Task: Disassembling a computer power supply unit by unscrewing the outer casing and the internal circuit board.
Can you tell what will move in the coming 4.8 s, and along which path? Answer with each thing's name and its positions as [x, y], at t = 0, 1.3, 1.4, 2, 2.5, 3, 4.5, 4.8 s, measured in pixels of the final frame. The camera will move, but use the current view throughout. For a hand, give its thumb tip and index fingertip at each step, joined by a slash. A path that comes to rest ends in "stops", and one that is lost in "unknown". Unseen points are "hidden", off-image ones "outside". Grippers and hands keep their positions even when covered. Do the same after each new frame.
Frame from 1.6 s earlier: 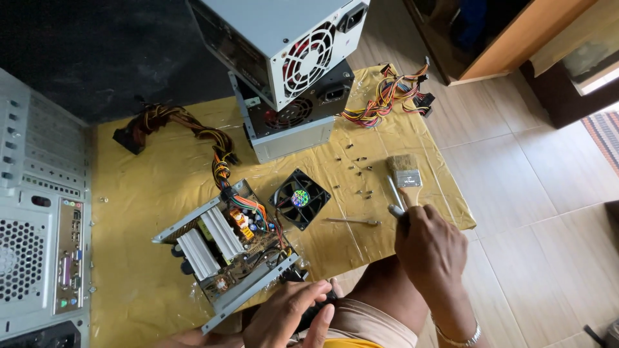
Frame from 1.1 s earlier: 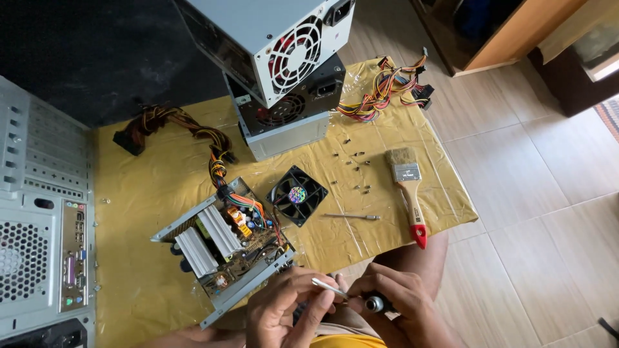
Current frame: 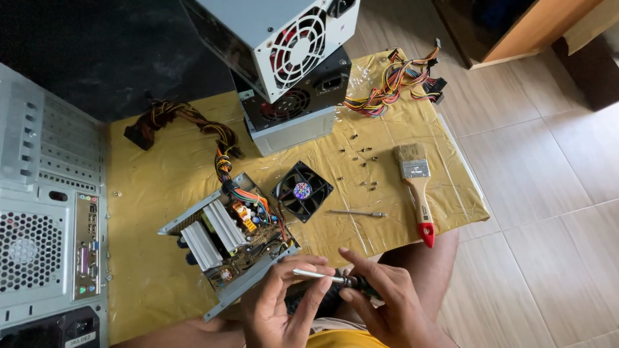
green and black handled screwdriver: [345, 281] [356, 147] [357, 146] [364, 294] [353, 304] [346, 301] [358, 303] [353, 299]
left hand: [328, 284]/[320, 274] [292, 291]/[278, 274] [290, 293]/[277, 276] [331, 320]/[324, 304] [243, 277]/[245, 261] [247, 287]/[254, 270] [291, 260]/[276, 245] [290, 262]/[280, 245]
right hand: [340, 295]/[340, 256] [370, 147]/[360, 143] [371, 146]/[363, 142] [328, 316]/[325, 313] [359, 325]/[356, 284] [353, 322]/[354, 285] [371, 328]/[368, 305] [366, 326]/[360, 300]

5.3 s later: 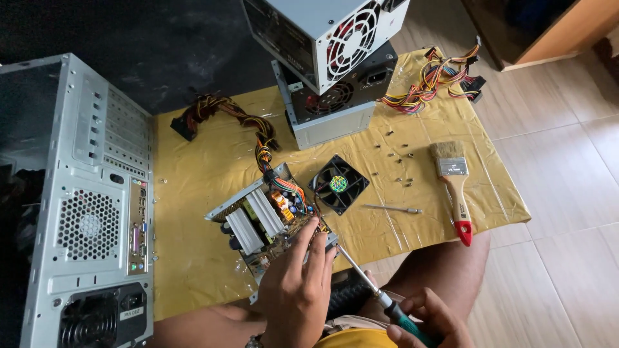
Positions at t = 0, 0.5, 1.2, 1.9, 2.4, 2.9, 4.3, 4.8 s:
green and black handled screwdriver: [383, 299] [381, 299] [383, 299] [381, 292] [378, 288] [377, 288] [378, 287] [378, 268]
open power supply with circuit board and cables: [271, 227] [262, 226] [259, 227] stops
left hand: [329, 251]/[319, 232] [323, 250]/[312, 232] [320, 249]/[310, 232] [318, 247]/[308, 232] [315, 252]/[310, 231] [312, 258]/[305, 238] [309, 257]/[303, 238] [307, 252]/[298, 233]
right hand: [391, 328]/[403, 317] [395, 316]/[380, 311] [387, 322]/[390, 310] [389, 305]/[387, 310] [384, 305]/[384, 300] [385, 307]/[386, 295] [381, 312]/[388, 292] [390, 291]/[395, 270]

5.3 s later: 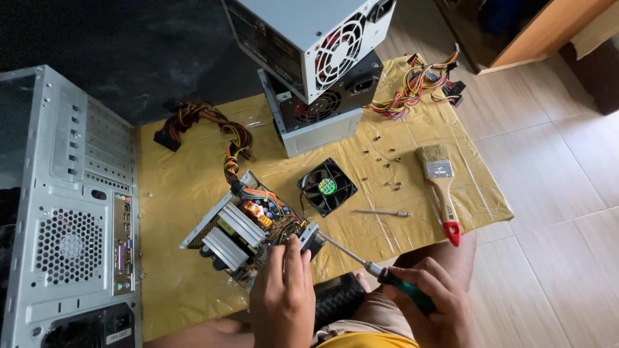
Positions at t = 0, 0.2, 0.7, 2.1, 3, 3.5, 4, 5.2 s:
green and black handled screwdriver: [373, 269] [374, 271] [428, 162] [390, 275] [388, 316] [391, 307] [378, 295] [362, 290]
left hand: [302, 255]/[294, 237] [303, 255]/[295, 238] [310, 264]/[289, 243] [339, 317]/[337, 311] [310, 302]/[317, 291] [301, 282]/[279, 264] [273, 252]/[261, 229] [293, 260]/[286, 243]
right hand: [385, 292]/[390, 276] [390, 296]/[389, 266] [431, 167]/[426, 153] [360, 317]/[354, 305] [411, 327]/[394, 307] [418, 316]/[400, 303] [407, 324]/[389, 293] [379, 319]/[383, 300]

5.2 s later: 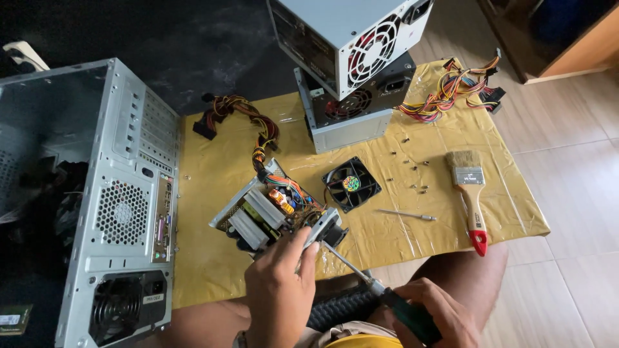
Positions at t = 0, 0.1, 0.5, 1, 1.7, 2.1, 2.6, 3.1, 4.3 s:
green and black handled screwdriver: [375, 286] [378, 288] [386, 286] [387, 297] [391, 291] [388, 294] [389, 286] [387, 295] [389, 287]
left hand: [311, 247]/[307, 230] [315, 249]/[310, 231] [319, 253]/[314, 235] [321, 255]/[317, 245] [320, 255]/[316, 245] [320, 254]/[315, 241] stops
right hand: [390, 316]/[396, 298] [394, 316]/[399, 302] [397, 310]/[402, 309] [388, 317]/[396, 290] [404, 302]/[406, 307] [392, 309]/[401, 294] [400, 306]/[411, 295] [401, 312]/[400, 293] [394, 308]/[406, 297]

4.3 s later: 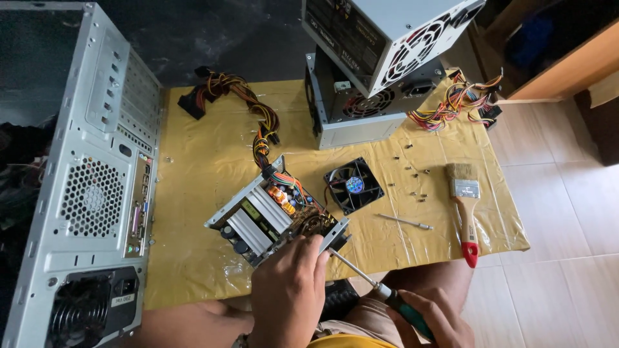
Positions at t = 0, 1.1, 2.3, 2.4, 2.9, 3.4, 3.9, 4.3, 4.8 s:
green and black handled screwdriver: [382, 291] [381, 290] [379, 291] [382, 289] [378, 296] [431, 269] [388, 234] [387, 238] [370, 232]
open power supply with circuit board and cables: [274, 219] [275, 219] [274, 219] [275, 219] [275, 220] [269, 216] [274, 231] [277, 234] [263, 229]
left hand: [323, 254]/[319, 240] [326, 255]/[321, 239] [325, 258]/[320, 237] [324, 259]/[320, 235] [320, 256]/[319, 235] [311, 254]/[306, 237] [298, 250]/[294, 229] [306, 257]/[301, 240] [312, 265]/[296, 244]
right hand: [386, 312]/[399, 302] [394, 307]/[394, 298] [381, 322]/[394, 295] [386, 308]/[395, 294] [381, 317]/[387, 301] [389, 285]/[403, 277] [348, 247]/[346, 232] [349, 247]/[351, 241] [338, 248]/[346, 234]

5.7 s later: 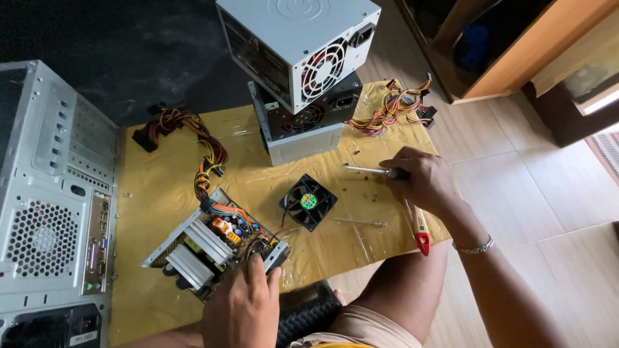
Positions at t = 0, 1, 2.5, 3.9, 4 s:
green and black handled screwdriver: [390, 173] [396, 168] [356, 307] [369, 311] [377, 300]
left hand: [271, 269]/[255, 262] [289, 282]/[261, 262] [264, 291]/[278, 278] [269, 316]/[264, 269] [283, 304]/[248, 264]
right hand: [392, 180]/[385, 166] [400, 177]/[391, 170] [368, 330]/[369, 297] [387, 329]/[379, 306] [394, 318]/[386, 298]

